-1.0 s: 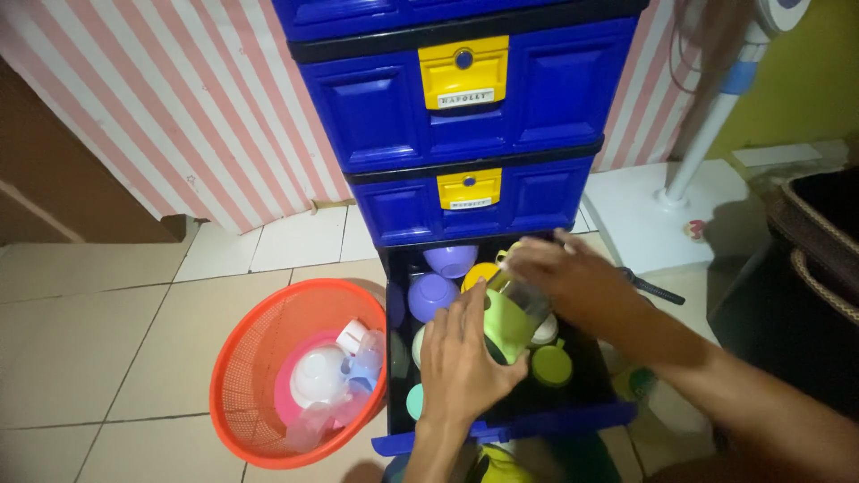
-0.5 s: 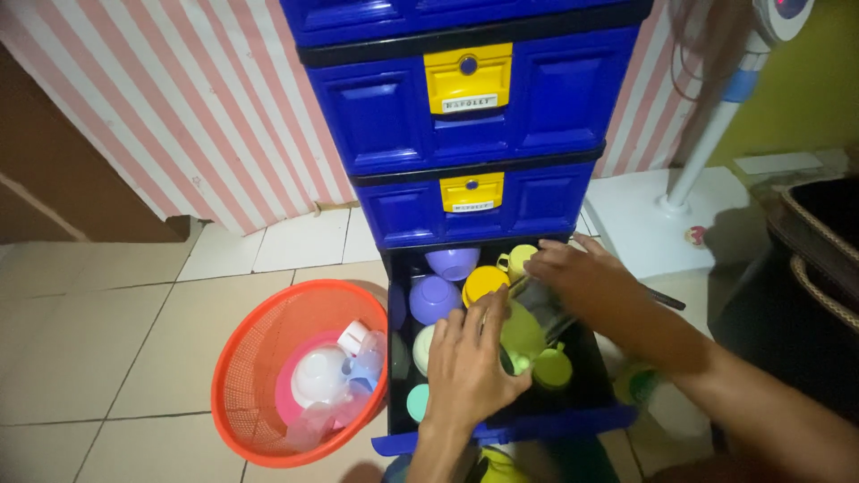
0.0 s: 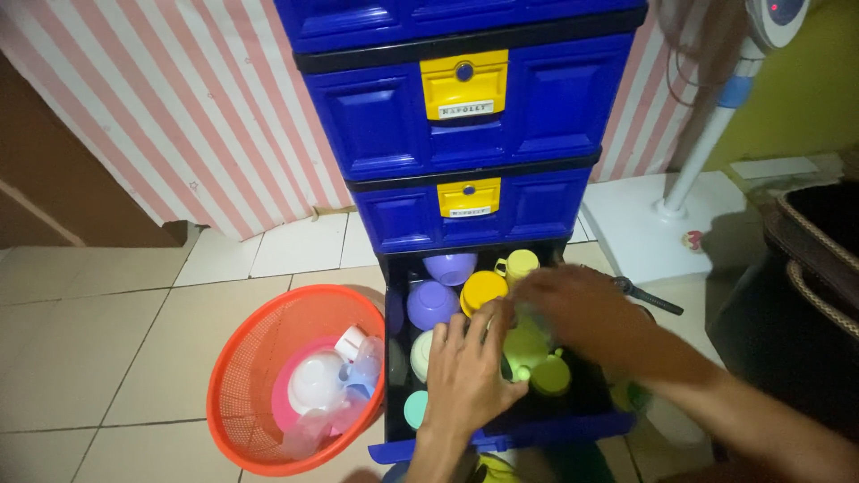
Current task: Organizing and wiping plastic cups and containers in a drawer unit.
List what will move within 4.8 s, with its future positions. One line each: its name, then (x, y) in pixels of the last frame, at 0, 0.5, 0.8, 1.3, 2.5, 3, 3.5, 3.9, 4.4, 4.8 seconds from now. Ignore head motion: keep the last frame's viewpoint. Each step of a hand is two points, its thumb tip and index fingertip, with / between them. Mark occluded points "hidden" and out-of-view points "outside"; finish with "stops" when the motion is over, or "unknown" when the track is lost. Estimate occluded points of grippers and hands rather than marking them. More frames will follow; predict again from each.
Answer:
clear bottle with green sleeve: (523, 335) (498, 308) (490, 306) (506, 305) (527, 350) (534, 339) (539, 332) (540, 337) (518, 324) (502, 312)
white wiping tissue: (498, 271) (490, 278) (493, 262) (522, 242) (518, 260) (537, 254) (541, 252) (541, 266) (509, 268) (492, 281)
left hand: (516, 387)/(500, 305) (517, 347)/(468, 286) (463, 317)/(487, 313) (523, 330)/(479, 294) (459, 351)/(547, 331) (474, 329)/(549, 340) (520, 346)/(527, 336) (529, 353)/(529, 338) (502, 330)/(508, 321) (476, 316)/(501, 319)
right hand: (545, 319)/(513, 291) (533, 305)/(491, 279) (525, 298)/(487, 270) (543, 265)/(525, 231) (560, 318)/(503, 268) (543, 304)/(523, 253) (559, 264)/(538, 257) (539, 273)/(532, 262) (532, 302)/(507, 267) (524, 322)/(489, 288)

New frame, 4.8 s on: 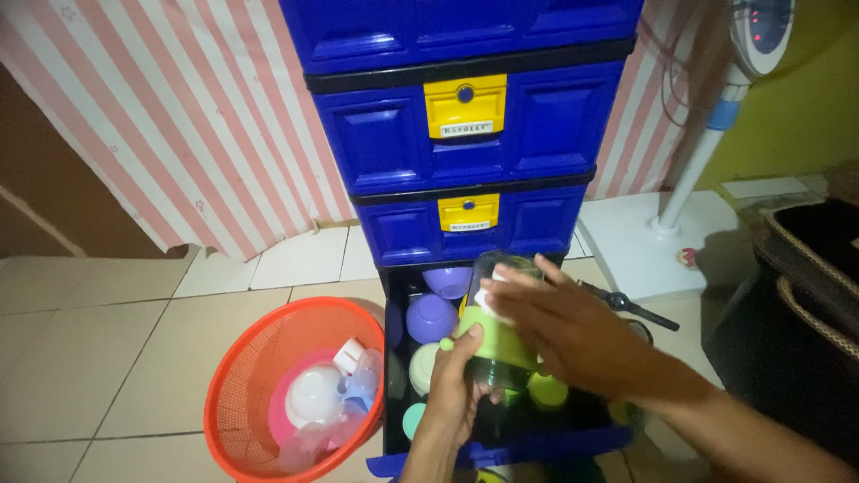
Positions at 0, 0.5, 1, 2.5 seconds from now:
clear bottle with green sleeve: (499, 322) (489, 315) (478, 303) (485, 305)
white wiping tissue: (490, 291) (488, 282) (462, 327) (526, 286)
left hand: (475, 326)/(498, 329) (451, 317)/(502, 325) (431, 318)/(479, 310) (478, 330)/(453, 301)
right hand: (521, 332)/(487, 298) (511, 315)/(485, 283) (494, 375)/(450, 330) (501, 307)/(512, 283)

